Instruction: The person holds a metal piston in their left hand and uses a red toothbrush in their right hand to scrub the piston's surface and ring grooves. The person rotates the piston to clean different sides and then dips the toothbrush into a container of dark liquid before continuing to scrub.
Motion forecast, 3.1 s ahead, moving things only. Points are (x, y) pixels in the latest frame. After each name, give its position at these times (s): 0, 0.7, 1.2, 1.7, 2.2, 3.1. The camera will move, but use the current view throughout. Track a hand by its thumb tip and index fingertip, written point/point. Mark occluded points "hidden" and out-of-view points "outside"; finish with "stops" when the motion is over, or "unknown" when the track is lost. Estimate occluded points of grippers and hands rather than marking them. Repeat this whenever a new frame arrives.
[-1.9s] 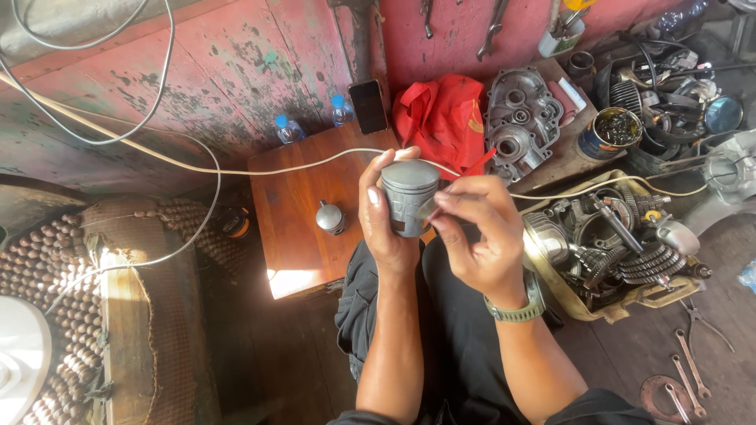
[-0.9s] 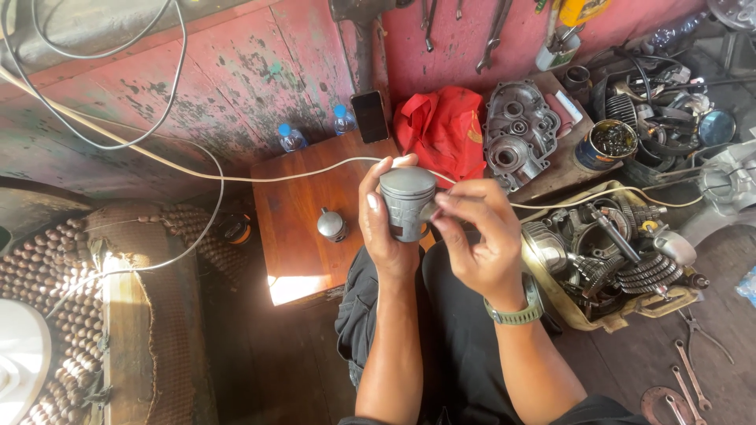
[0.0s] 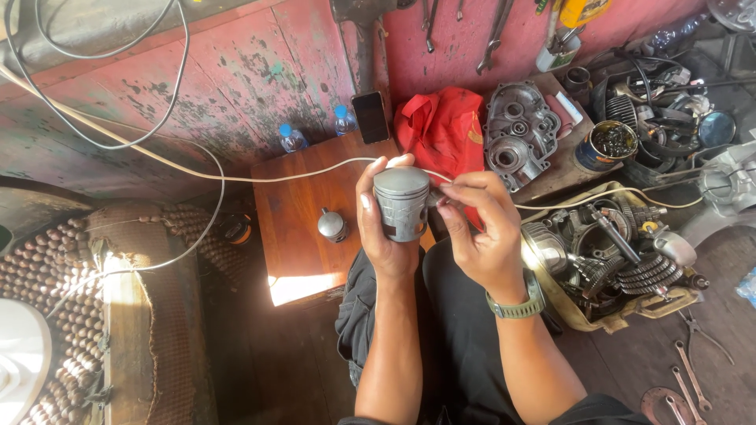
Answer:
large silver piston: (402, 203) (402, 198) (407, 201) (411, 205) (412, 202) (418, 181)
red toothbrush: (446, 198) (435, 211) (442, 203) (444, 208) (457, 194) (464, 173)
left hand: (364, 199)/(381, 158) (364, 202)/(378, 156) (372, 201)/(384, 157) (376, 203)/(392, 157) (402, 213)/(398, 158) (438, 202)/(402, 130)
right hand: (442, 200)/(441, 187) (429, 214)/(426, 195) (438, 204)/(434, 191) (438, 212)/(434, 198) (452, 199)/(447, 184) (465, 192)/(473, 168)

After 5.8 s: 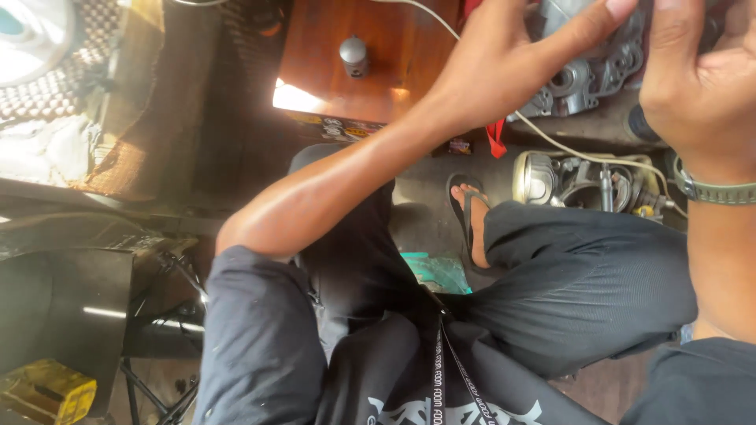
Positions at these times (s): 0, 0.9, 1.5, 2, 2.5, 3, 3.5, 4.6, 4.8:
large silver piston: hidden outside outside (593, 22) (591, 29) (583, 21) (577, 21) (544, 19) (543, 25)
red toothbrush: hidden outside outside outside outside (639, 16) outside (580, 38) (598, 24)
left hand: (610, 20)/(603, 9) (574, 4)/outside (578, 35)/outside (595, 55)/outside (589, 60)/outside (582, 66)/outside (573, 72)/outside (551, 72)/outside (558, 77)/outside

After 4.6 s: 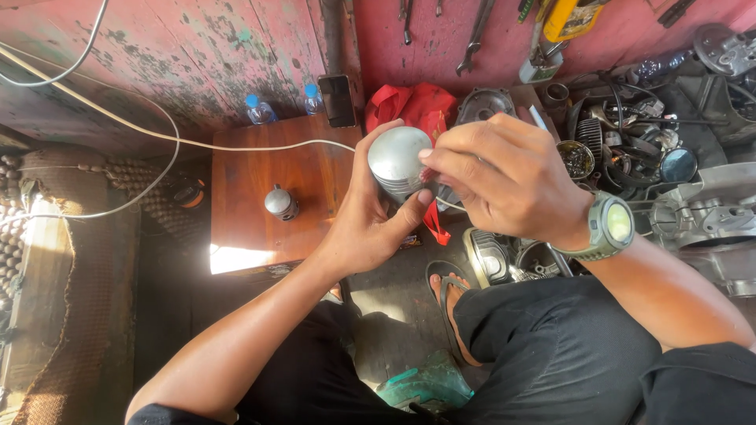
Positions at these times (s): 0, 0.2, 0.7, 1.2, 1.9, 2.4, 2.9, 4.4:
large silver piston: (400, 163) (402, 167) (400, 160) (401, 162) (406, 166) (407, 165) (417, 180) (399, 187)
red toothbrush: (431, 174) (440, 161) (437, 148) (438, 161) (445, 143) (445, 153) hidden (548, 122)
left hand: (425, 198)/(398, 124) (434, 199)/(402, 129) (430, 194)/(399, 125) (432, 198)/(401, 125) (435, 201)/(404, 128) (435, 203)/(406, 129) (435, 221)/(414, 144) (416, 224)/(401, 151)
right hand: (438, 166)/(426, 154) (446, 153)/(432, 139) (446, 148)/(429, 135) (442, 153)/(431, 146) (449, 144)/(438, 132) (448, 148)/(439, 137) (499, 94)/(497, 87) (486, 156)/(483, 133)

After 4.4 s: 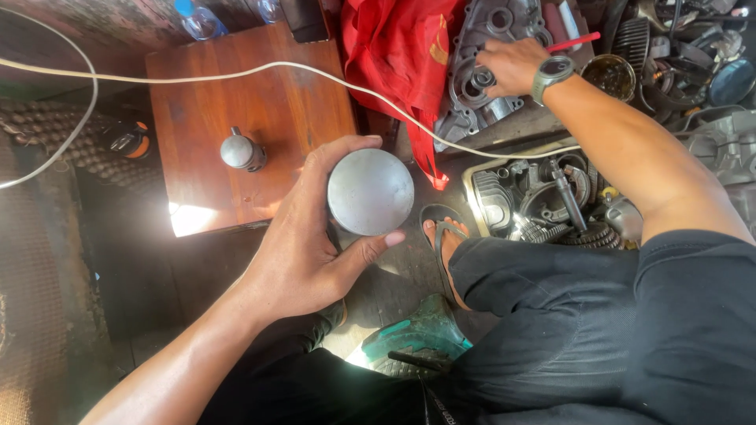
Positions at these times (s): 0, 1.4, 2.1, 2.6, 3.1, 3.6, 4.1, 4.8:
large silver piston: (370, 192) (377, 191) (370, 184) (362, 180) (359, 178) (354, 178) (353, 176) (356, 172)
red toothbrush: (569, 44) (596, 41) (577, 57) (565, 40) (556, 60) (555, 59) (576, 47) (572, 46)
left hand: (395, 240)/(370, 142) (405, 240)/(376, 141) (402, 231)/(367, 132) (392, 230)/(358, 127) (395, 226)/(352, 126) (389, 227)/(345, 126) (388, 224)/(347, 122) (390, 220)/(351, 119)
right hand: (488, 90)/(486, 58) (518, 76)/(515, 47) (488, 46)/(516, 46) (483, 82)/(488, 57) (480, 99)/(484, 73) (482, 102)/(481, 71) (493, 66)/(495, 48) (488, 88)/(490, 63)

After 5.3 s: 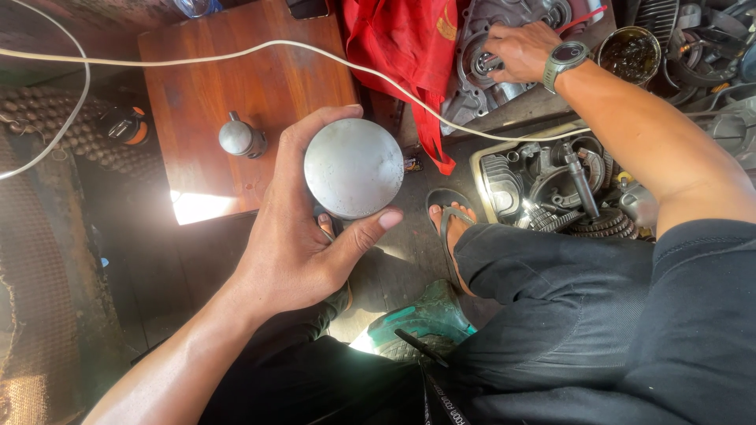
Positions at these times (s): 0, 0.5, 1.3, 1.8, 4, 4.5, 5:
large silver piston: (353, 169) (354, 167) (359, 169) (351, 167) (334, 146) (368, 154) (388, 182)
red toothbrush: (579, 20) (580, 23) (639, 13) (630, 3) hidden hidden hidden
left hand: (391, 218)/(345, 111) (391, 218)/(348, 112) (396, 220)/(354, 112) (391, 218)/(345, 112) (382, 194)/(328, 91) (408, 201)/(364, 99) (430, 227)/(381, 127)
right hand: (494, 72)/(493, 50) (494, 73)/(495, 50) (536, 41)/(545, 12) (533, 28)/(549, 9) unknown

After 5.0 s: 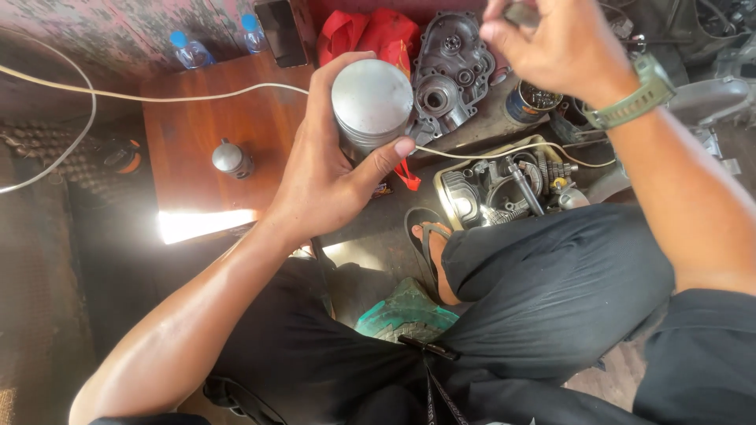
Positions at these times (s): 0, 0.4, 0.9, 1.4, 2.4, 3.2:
large silver piston: (372, 105) (357, 102) (375, 100) (373, 101) (379, 107) (379, 108)
red toothbrush: hidden (505, 71) (501, 36) (461, 49) (447, 68) (451, 74)
left hand: (406, 146)/(365, 57) (394, 142)/(349, 55) (405, 143)/(366, 51) (405, 146)/(363, 53) (410, 158)/(374, 63) (412, 160)/(374, 61)

